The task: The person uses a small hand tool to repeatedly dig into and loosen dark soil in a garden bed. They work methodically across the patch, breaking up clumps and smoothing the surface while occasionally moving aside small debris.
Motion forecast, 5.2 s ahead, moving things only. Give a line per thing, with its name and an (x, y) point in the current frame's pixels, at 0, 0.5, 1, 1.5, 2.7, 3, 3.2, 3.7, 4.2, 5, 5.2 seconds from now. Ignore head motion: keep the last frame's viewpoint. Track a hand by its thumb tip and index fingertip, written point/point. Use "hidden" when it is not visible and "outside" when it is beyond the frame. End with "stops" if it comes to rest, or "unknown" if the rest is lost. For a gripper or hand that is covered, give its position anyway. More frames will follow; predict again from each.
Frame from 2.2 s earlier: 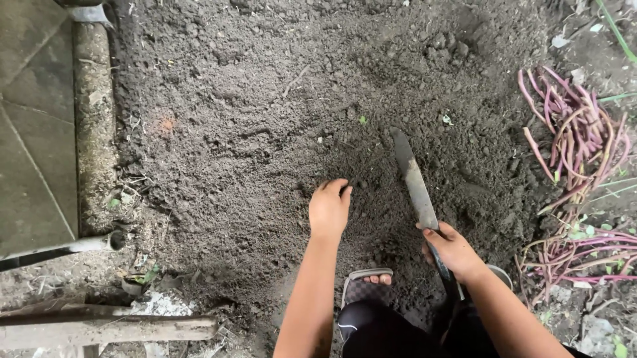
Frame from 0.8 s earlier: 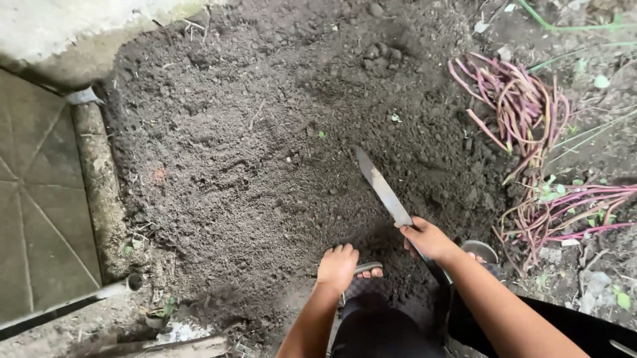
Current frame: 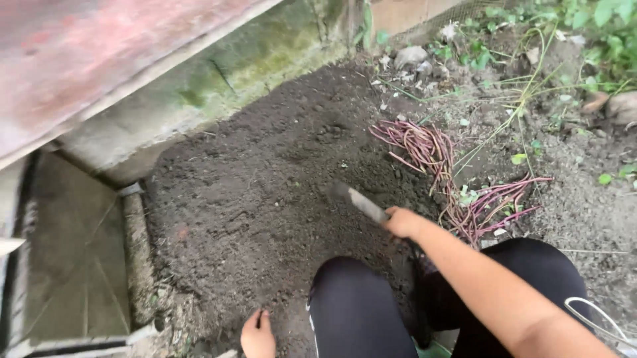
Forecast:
machete: (378, 214) (401, 173) (440, 154) (430, 180) (435, 174) (419, 183) (429, 181) (435, 183) (437, 177) (425, 184) (411, 193)
left hand: (268, 311)/(263, 309) (272, 227)/(268, 223) (341, 181)/(333, 180) (363, 188)/(353, 187) (334, 187)/(321, 178) (373, 190)/(341, 185) (398, 210)/(372, 186) (390, 199)/(398, 191) (395, 165)/(386, 169) (359, 189)/(344, 190) (362, 185)/(344, 187)
right hand: (384, 225)/(386, 214) (422, 173)/(407, 164) (452, 153)/(453, 158) (433, 181)/(437, 182) (442, 181)/(446, 180) (426, 188)/(431, 185) (437, 187)/(443, 185) (445, 190)/(450, 190) (449, 188)/(452, 190) (429, 187)/(432, 189) (413, 197)/(418, 196)

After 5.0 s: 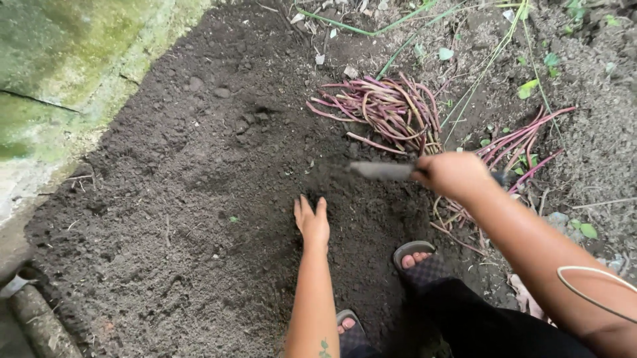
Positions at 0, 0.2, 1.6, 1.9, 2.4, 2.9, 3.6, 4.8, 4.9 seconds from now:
machete: (410, 172) (393, 190) (440, 164) (429, 170) (426, 170) (424, 172) (422, 176) stops
left hand: (320, 196)/(301, 196) (322, 194)/(300, 195) (322, 197)/(317, 185) (323, 192)/(324, 167) (319, 180)/(311, 182) (325, 197)/(323, 185) (328, 189)/(318, 189) (337, 150)/(326, 144) (337, 144)/(314, 124)
right hand: (418, 179)/(422, 175) (398, 197)/(404, 190) (446, 169)/(454, 168) (442, 178)/(443, 168) (439, 180)/(440, 171) (435, 181)/(436, 173) (430, 186)/(431, 177) stops

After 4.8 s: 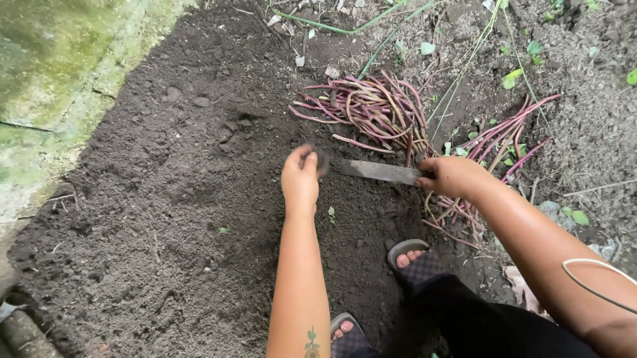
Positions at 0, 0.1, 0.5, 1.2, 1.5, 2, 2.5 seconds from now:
machete: (408, 176) (409, 176) (409, 160) (412, 172) (412, 173) (408, 176) (405, 188)
left hand: (319, 155)/(308, 149) (318, 150)/(294, 130) (379, 225)/(346, 197) (314, 186)/(309, 176) (283, 176)/(287, 184) (364, 218)/(335, 186) (309, 212)/(297, 200)
right hand: (417, 184)/(419, 175) (417, 184)/(419, 175) (422, 171)/(425, 163) (421, 178)/(424, 172) (421, 179)/(424, 173) (414, 184)/(418, 178) (417, 193)/(419, 187)

